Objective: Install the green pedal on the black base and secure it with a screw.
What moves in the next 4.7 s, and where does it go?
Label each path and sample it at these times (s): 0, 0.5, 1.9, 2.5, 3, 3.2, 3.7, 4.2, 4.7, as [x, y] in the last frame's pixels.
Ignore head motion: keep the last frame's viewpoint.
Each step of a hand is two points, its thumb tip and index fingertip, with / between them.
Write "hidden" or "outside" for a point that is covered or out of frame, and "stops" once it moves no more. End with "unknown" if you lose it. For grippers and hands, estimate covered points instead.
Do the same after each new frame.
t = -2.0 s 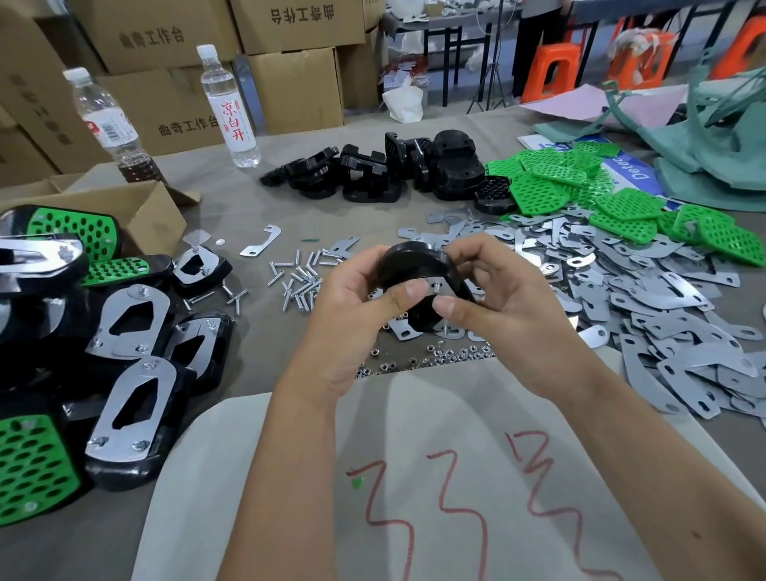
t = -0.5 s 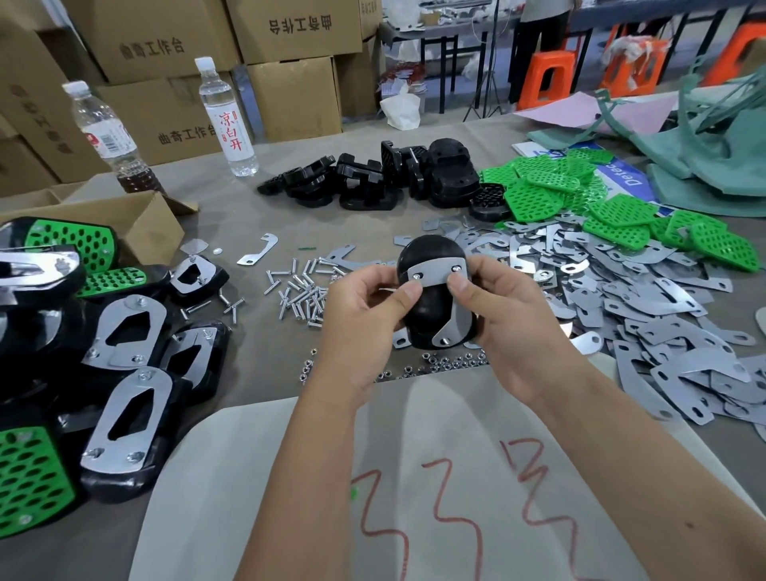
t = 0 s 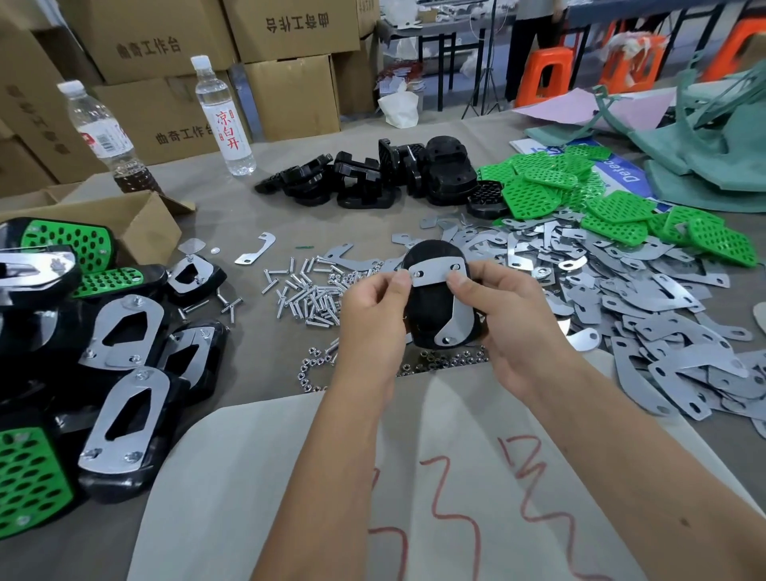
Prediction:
black pedal base with metal plates: [437, 294] [427, 290] [466, 267] [456, 267] [591, 239] [599, 241] [601, 232] [583, 241] [632, 230]
curved metal plate: hidden hidden hidden hidden hidden hidden [479, 253] [488, 240] [509, 250]
left hand: [401, 277]/[422, 290] [399, 262]/[408, 282] [444, 308]/[440, 314] [439, 306]/[436, 299] [598, 364]/[562, 324] [591, 343]/[550, 310] [458, 212]/[455, 243] [478, 259]/[476, 244] [515, 255]/[518, 230]
right hand: [448, 275]/[441, 277] [439, 285]/[431, 267] [485, 256]/[463, 260] [476, 256]/[462, 259] [606, 228]/[596, 236] [620, 233]/[604, 246] [621, 226]/[614, 241] [601, 228]/[600, 241] [655, 224]/[651, 233]

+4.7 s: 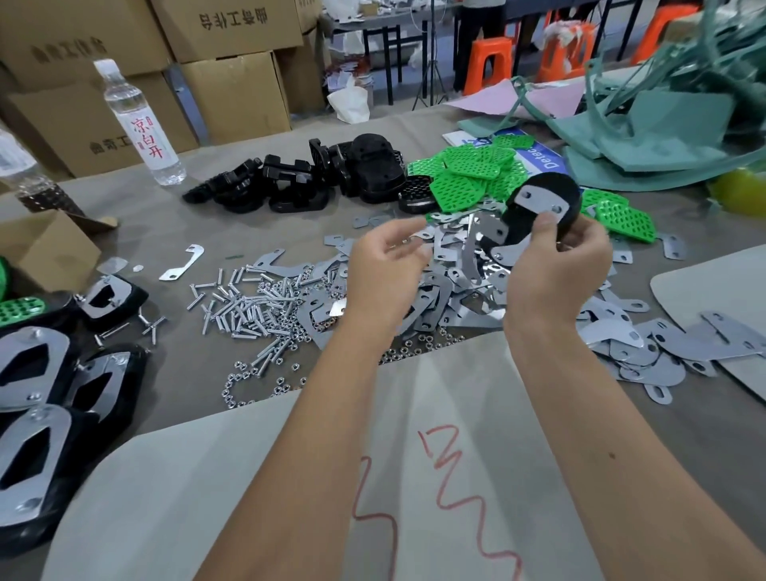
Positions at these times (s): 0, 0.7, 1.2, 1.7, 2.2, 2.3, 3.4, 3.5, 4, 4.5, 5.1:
black pedal base with metal plates: [535, 218] [500, 223] [381, 277] [369, 291] [366, 287] [362, 286] [324, 314] [324, 314] [336, 311] stops
curved metal plate: [425, 246] [395, 290] [359, 293] [354, 308] [351, 304] [347, 302] [307, 328] [307, 328] [315, 325] [319, 321] [319, 319]
left hand: [430, 250]/[431, 225] [380, 268]/[383, 267] [354, 279]/[352, 283] [351, 294]/[345, 302] [354, 288]/[340, 280] [350, 284]/[353, 280] [327, 298]/[315, 297] [328, 297]/[317, 295] [336, 295]/[334, 300] [340, 290]/[331, 290] [336, 290]/[332, 298]
right hand: [553, 211]/[551, 219] [521, 209]/[522, 216] [394, 261]/[385, 265] [379, 273]/[375, 276] [378, 268]/[371, 267] [375, 267]/[365, 268] [356, 287]/[348, 278] [353, 289]/[347, 282] [346, 287]/[345, 282] [347, 283]/[349, 280] [347, 287]/[343, 276]

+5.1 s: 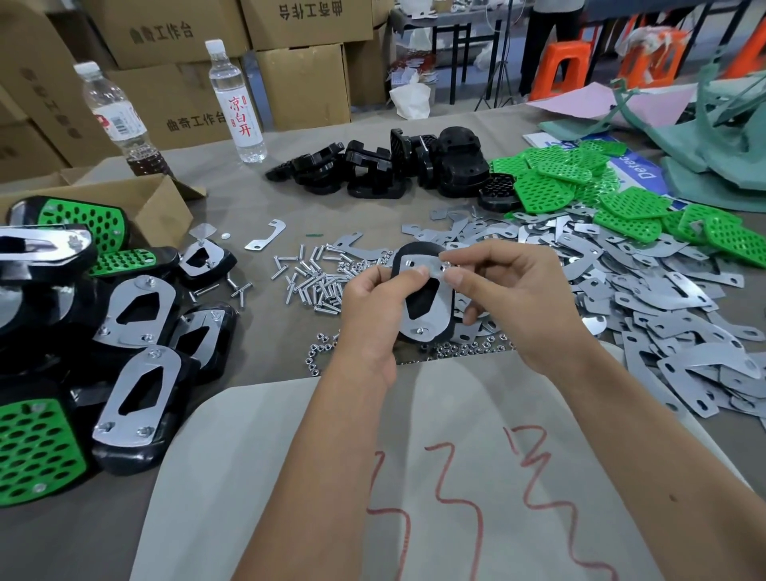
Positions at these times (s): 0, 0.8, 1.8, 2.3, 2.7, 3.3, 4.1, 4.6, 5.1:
black pedal base with metal plates: [424, 292] [376, 273] [406, 285] [397, 283] [409, 287] [418, 296] [414, 296] [418, 294] [422, 291]
curved metal plate: [405, 303] [369, 289] [394, 300] [386, 297] [397, 301] [410, 309] [398, 306] [400, 305] [405, 301]
small steel nut: [443, 266] [507, 407] [466, 301] [448, 254] [449, 260] [433, 274] [438, 272] [437, 269] [435, 264]
left hand: [428, 276]/[418, 284] [378, 258]/[361, 277] [411, 266]/[390, 284] [401, 262]/[389, 282] [414, 270]/[400, 275] [426, 276]/[408, 285] [420, 276]/[408, 283] [420, 275]/[410, 286] [424, 269]/[415, 284]
right hand: [445, 274]/[442, 262] [415, 352]/[421, 346] [500, 400]/[504, 402] [452, 261]/[460, 254] [450, 270]/[452, 261] [442, 283]/[434, 273] [439, 278]/[445, 275] [439, 274]/[435, 262] [439, 273]/[438, 252]

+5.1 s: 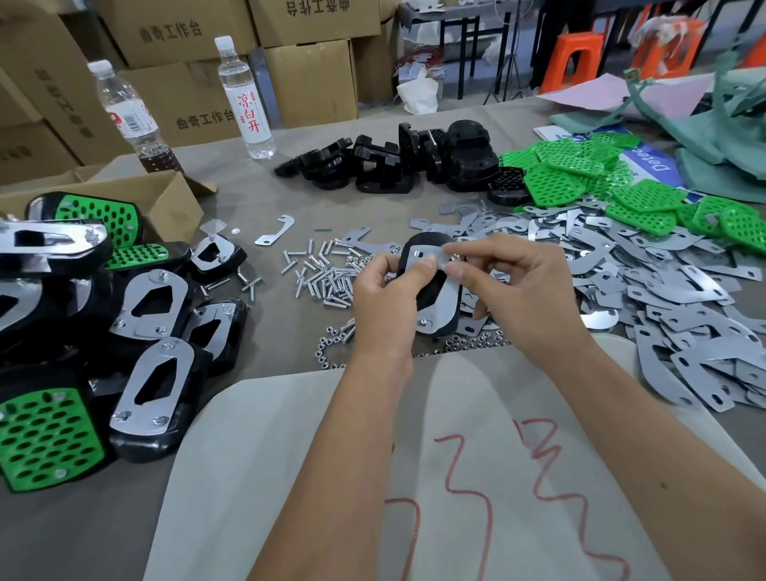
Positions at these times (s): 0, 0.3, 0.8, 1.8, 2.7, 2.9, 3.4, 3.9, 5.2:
black pedal base with metal plates: [431, 284] [414, 280] [411, 283] [398, 281] [395, 271] stops
curved metal plate: [414, 295] [400, 291] [398, 294] [384, 293] [386, 283] stops
small steel nut: [444, 258] [432, 254] [428, 257] [403, 252] [393, 242] [396, 237] stops
small steel nut: hidden hidden hidden [436, 285] [422, 290] [421, 288] [420, 296] [419, 286] [413, 296]
left hand: [433, 263]/[424, 277] [418, 259]/[407, 266] [410, 261]/[398, 275] [393, 265]/[380, 272] [399, 266]/[392, 271] [398, 257]/[383, 266] [400, 264]/[381, 276] [395, 262]/[383, 271] [397, 257]/[376, 267]
right hand: [448, 266]/[447, 245] [476, 239]/[465, 276] [484, 227]/[472, 301] [442, 289]/[446, 292] [426, 290]/[427, 286] [427, 287]/[424, 287] [432, 299]/[420, 293] [419, 296]/[420, 286] [416, 300]/[414, 294]

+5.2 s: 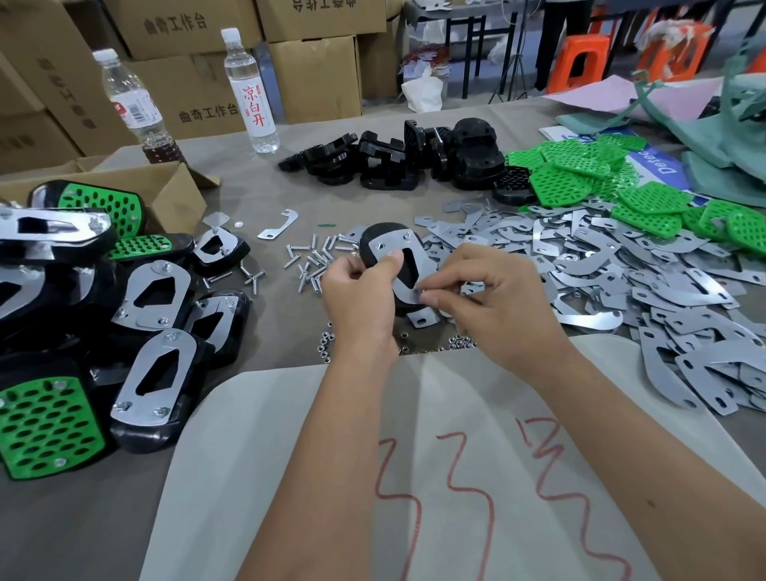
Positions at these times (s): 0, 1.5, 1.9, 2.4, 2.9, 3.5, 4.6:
black pedal base with metal plates: [400, 267] [401, 271] [401, 273] [407, 271] [405, 269] [414, 273] [383, 267]
curved metal plate: [391, 279] [393, 281] [392, 283] [400, 283] [398, 281] [406, 284] [373, 277]
small steel nut: [406, 237] [405, 240] [403, 243] [413, 242] [411, 242] [423, 243] [381, 237]
left hand: [402, 254]/[381, 263] [401, 261]/[384, 276] [402, 264]/[382, 272] [410, 258]/[387, 274] [410, 258]/[388, 273] [413, 265]/[394, 270] [382, 259]/[364, 268]
right hand: [420, 296]/[419, 291] [431, 284]/[425, 279] [426, 290]/[422, 285] [425, 292]/[428, 292] [427, 304]/[432, 295] [423, 307]/[447, 301] [469, 237]/[452, 297]

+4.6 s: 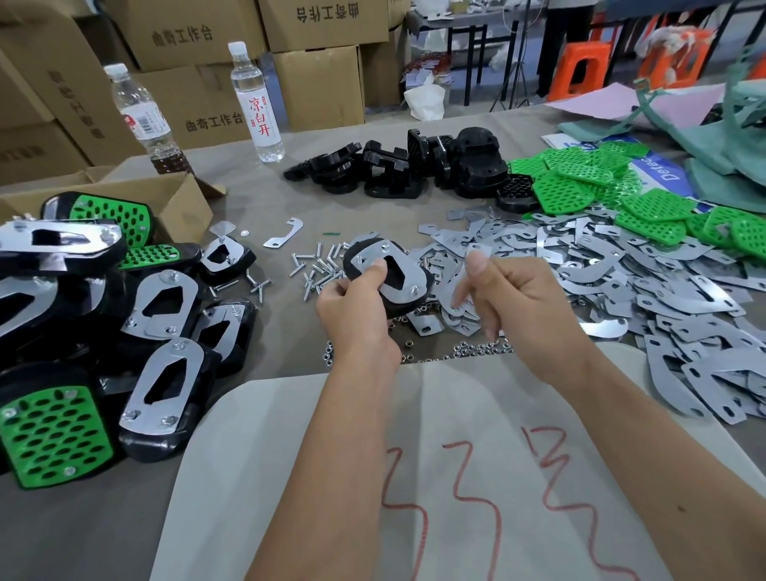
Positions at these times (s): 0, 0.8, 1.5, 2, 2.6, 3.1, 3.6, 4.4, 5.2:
black pedal base with metal plates: [388, 276] [431, 300] [365, 281] [434, 313] [434, 314] [431, 312] [431, 316] stops
curved metal plate: [378, 285] [415, 311] [353, 291] [411, 316] [412, 312] [406, 310] [408, 313] stops
small steel nut: [385, 246] [377, 250] [370, 253] hidden hidden hidden hidden hidden hidden
small steel nut: [414, 290] [433, 333] [378, 300] [421, 341] [412, 333] stops
left hand: [386, 267]/[369, 277] [442, 285]/[413, 291] [364, 267]/[349, 268] [431, 298]/[422, 298] [440, 292]/[438, 300] stops
right hand: [473, 247]/[457, 306] [454, 277]/[465, 282] [412, 344]/[411, 341] [454, 282]/[453, 283] [452, 277]/[453, 277] [451, 279]/[452, 279] [450, 285]/[442, 285] [453, 288]/[441, 277] [446, 291]/[445, 276]

